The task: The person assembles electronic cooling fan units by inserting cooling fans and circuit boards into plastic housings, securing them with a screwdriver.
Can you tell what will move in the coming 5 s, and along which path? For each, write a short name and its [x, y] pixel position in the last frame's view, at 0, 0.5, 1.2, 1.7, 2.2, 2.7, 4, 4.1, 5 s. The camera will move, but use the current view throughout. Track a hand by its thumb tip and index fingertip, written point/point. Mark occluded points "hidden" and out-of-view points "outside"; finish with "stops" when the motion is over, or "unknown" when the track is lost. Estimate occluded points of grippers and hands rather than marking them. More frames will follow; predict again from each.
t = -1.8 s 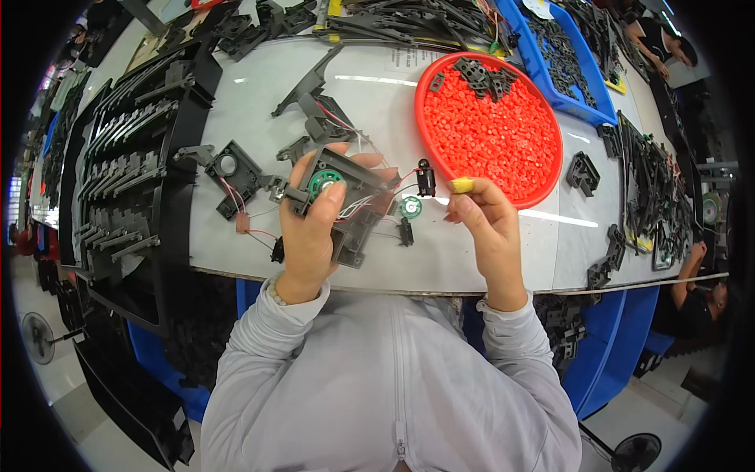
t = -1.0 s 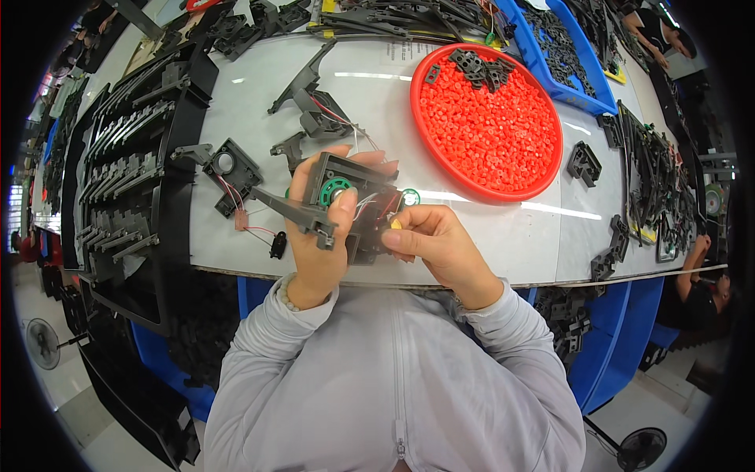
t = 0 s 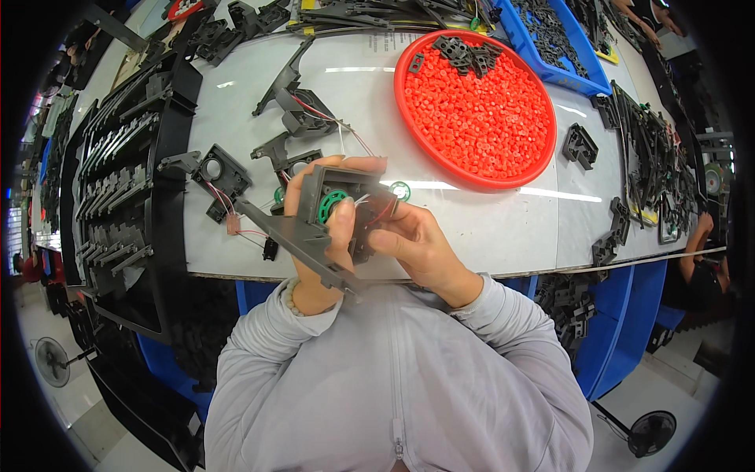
grey housing with wired green disc: [342, 212] [335, 210] [335, 209] [341, 198] [358, 204] [366, 205] [373, 208] [374, 208] [365, 209]
grey L-shaped cover: [579, 145] [579, 145] [579, 145] [579, 145] [580, 139] [556, 181] [419, 271] [420, 271] [420, 213]
left hand: [343, 201]/[331, 158] [336, 197]/[327, 159] [334, 197]/[322, 159] [335, 181]/[329, 147] [351, 179]/[355, 149] [359, 179]/[370, 152] [375, 203]/[372, 167] [377, 203]/[374, 167] [338, 204]/[374, 156]
right hand: [373, 235]/[350, 210] [370, 234]/[352, 206] [369, 246]/[366, 203] [381, 232]/[375, 201] [566, 148]/[580, 141] [568, 210]/[567, 219] [429, 294]/[400, 248] [429, 293]/[399, 248] [418, 235]/[431, 164]

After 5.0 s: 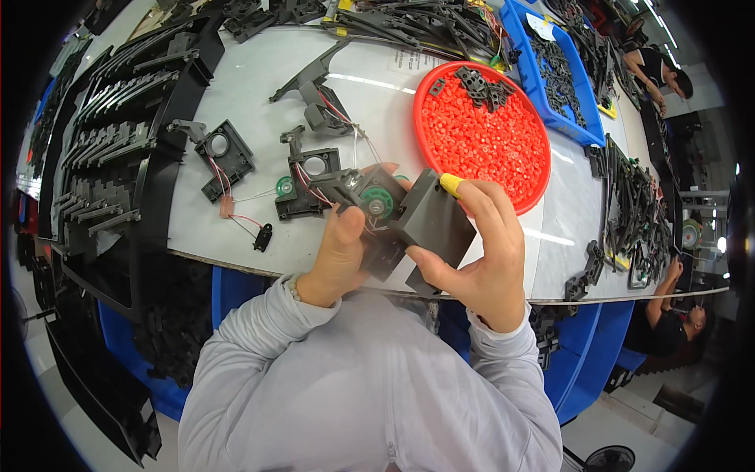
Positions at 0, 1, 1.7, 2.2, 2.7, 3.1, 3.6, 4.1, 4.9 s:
grey housing with wired green disc: [375, 215] [402, 243] [401, 247] [399, 249] [394, 245] [396, 238] [394, 228] [377, 223] [360, 207]
grey L-shaped cover: [434, 227] [452, 277] [452, 277] [452, 277] [452, 277] [452, 277] [451, 254] [433, 243] [397, 235]
left hand: [356, 204]/[389, 166] [367, 202]/[422, 203] [383, 201]/[428, 203] [384, 206]/[425, 205] [378, 198]/[420, 201] [399, 212]/[414, 197] [375, 192]/[406, 179] [324, 240]/[403, 175] [372, 249]/[400, 176]
right hand: [421, 248]/[450, 183] [447, 249]/[436, 229] [446, 255]/[430, 235] [418, 240]/[422, 237] [413, 231]/[413, 220] [426, 229]/[423, 201] [444, 273]/[457, 230] [436, 268]/[449, 198] [400, 267]/[417, 187]

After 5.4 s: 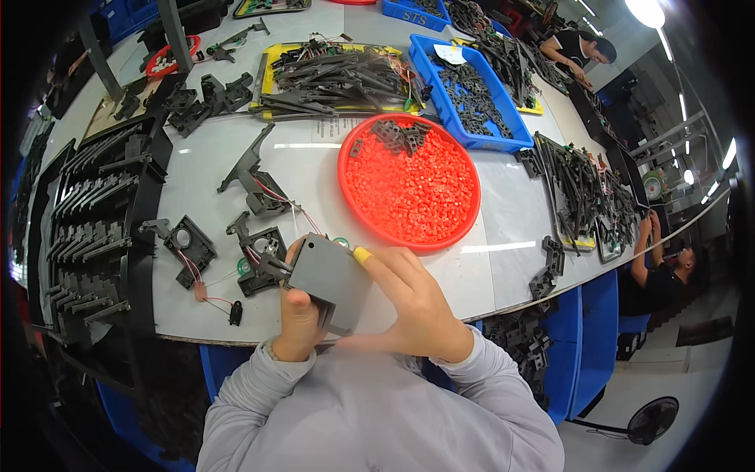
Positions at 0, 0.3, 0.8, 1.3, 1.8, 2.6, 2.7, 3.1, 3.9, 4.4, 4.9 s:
grey housing with wired green disc: [289, 271] [283, 273] [272, 264] [267, 258] [278, 265] [142, 359] [93, 381] [60, 348] [71, 337] [76, 339] hidden
grey L-shaped cover: [332, 281] [326, 283] [324, 278] [316, 275] [327, 273] [170, 348] [110, 363] [74, 341] [82, 333] [86, 335] hidden
left hand: [287, 299]/[320, 238] [283, 299]/[321, 240] [269, 276]/[333, 247] [275, 263]/[309, 219] [294, 277]/[321, 224] [164, 370]/[140, 319] [103, 378]/[86, 353] [68, 341]/[64, 334] [79, 342]/[62, 353] [84, 371]/[74, 365] [211, 171]/[193, 167]
right hand: [347, 336]/[362, 252] [345, 339]/[360, 256] [334, 338]/[351, 252] [329, 328]/[357, 244] [347, 279]/[342, 266] [344, 317]/[331, 257] [346, 298]/[336, 249] [349, 274]/[343, 232] [360, 270]/[358, 237] [441, 190]/[442, 174] [457, 146]/[459, 137]

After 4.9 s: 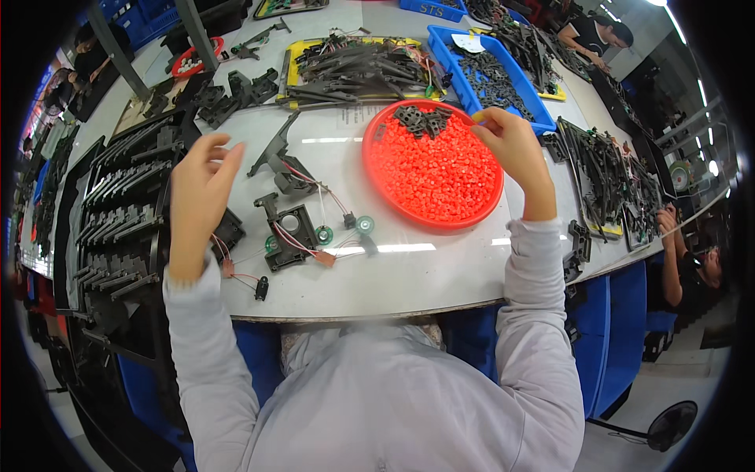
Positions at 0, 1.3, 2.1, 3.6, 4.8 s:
grey housing with long arm and wires: [289, 171] [289, 210] [365, 267] [369, 279] [362, 281]
grey L-shaped cover: [580, 238] [580, 238] [521, 183] stops
grey L-shaped cover: [571, 265] [566, 264] [514, 223] [514, 223] [500, 246]
grey L-shaped cover: [553, 146] [553, 146] [553, 146] [551, 240] [546, 237]
left hand: [240, 157]/[223, 154] [269, 173]/[261, 126] [314, 252]/[338, 236] [296, 254]/[362, 239] [314, 264]/[361, 251]
right hand: [479, 128]/[481, 121] [563, 278]/[584, 248] [530, 205]/[534, 182] [543, 232]/[557, 215] [503, 240]/[514, 228]

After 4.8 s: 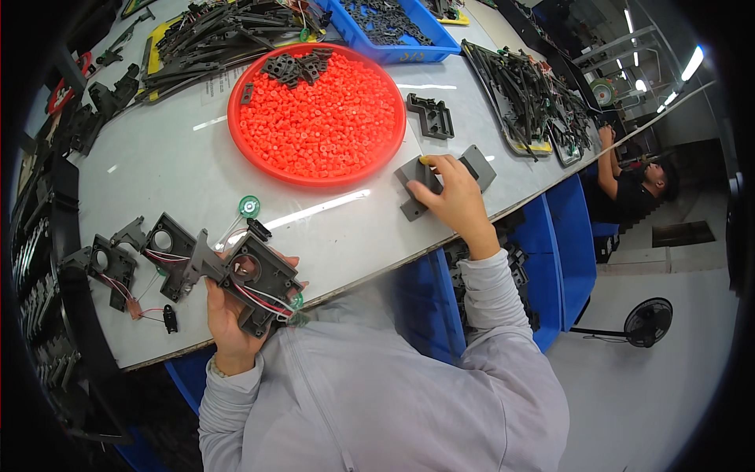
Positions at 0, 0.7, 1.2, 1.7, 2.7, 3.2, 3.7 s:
grey L-shaped cover: [431, 116] [453, 129] [423, 127] stops
small dark plastic clip: hidden hidden hidden hidden [322, 71] [322, 140] [322, 144]
left hand: [202, 275]/[250, 241] [210, 263]/[249, 233] [209, 262]/[254, 231] [209, 268]/[258, 229] [224, 269]/[271, 233] stops
right hand: [418, 179]/[428, 163] [452, 103]/[457, 114] [423, 121]/[433, 101] [365, 121]/[365, 112] [324, 76]/[324, 66] [329, 133]/[326, 119] [326, 81]/[327, 75]

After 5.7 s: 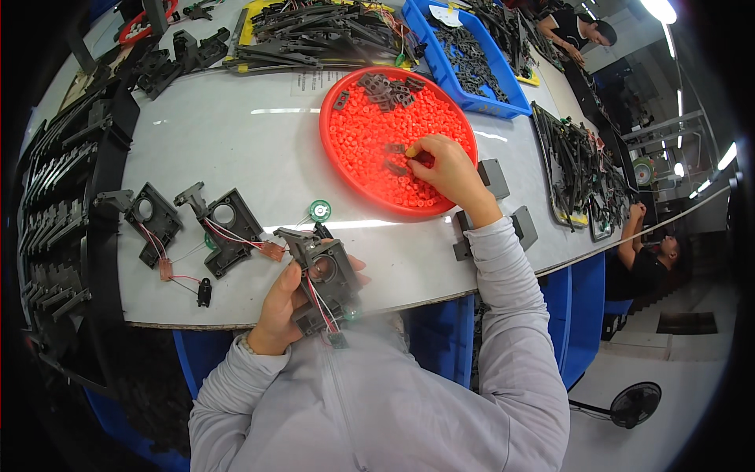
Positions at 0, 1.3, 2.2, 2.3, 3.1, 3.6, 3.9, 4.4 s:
small dark plastic clip: [396, 149] [404, 159] [405, 158] [405, 158] [412, 154] [409, 157] [417, 155] hidden
right hand: [415, 164]/[414, 153] [417, 167]/[414, 157] [405, 143]/[403, 133] [407, 143]/[405, 132] [415, 160]/[412, 144] [411, 163]/[404, 146] [425, 160]/[416, 145] [406, 257]/[395, 246]

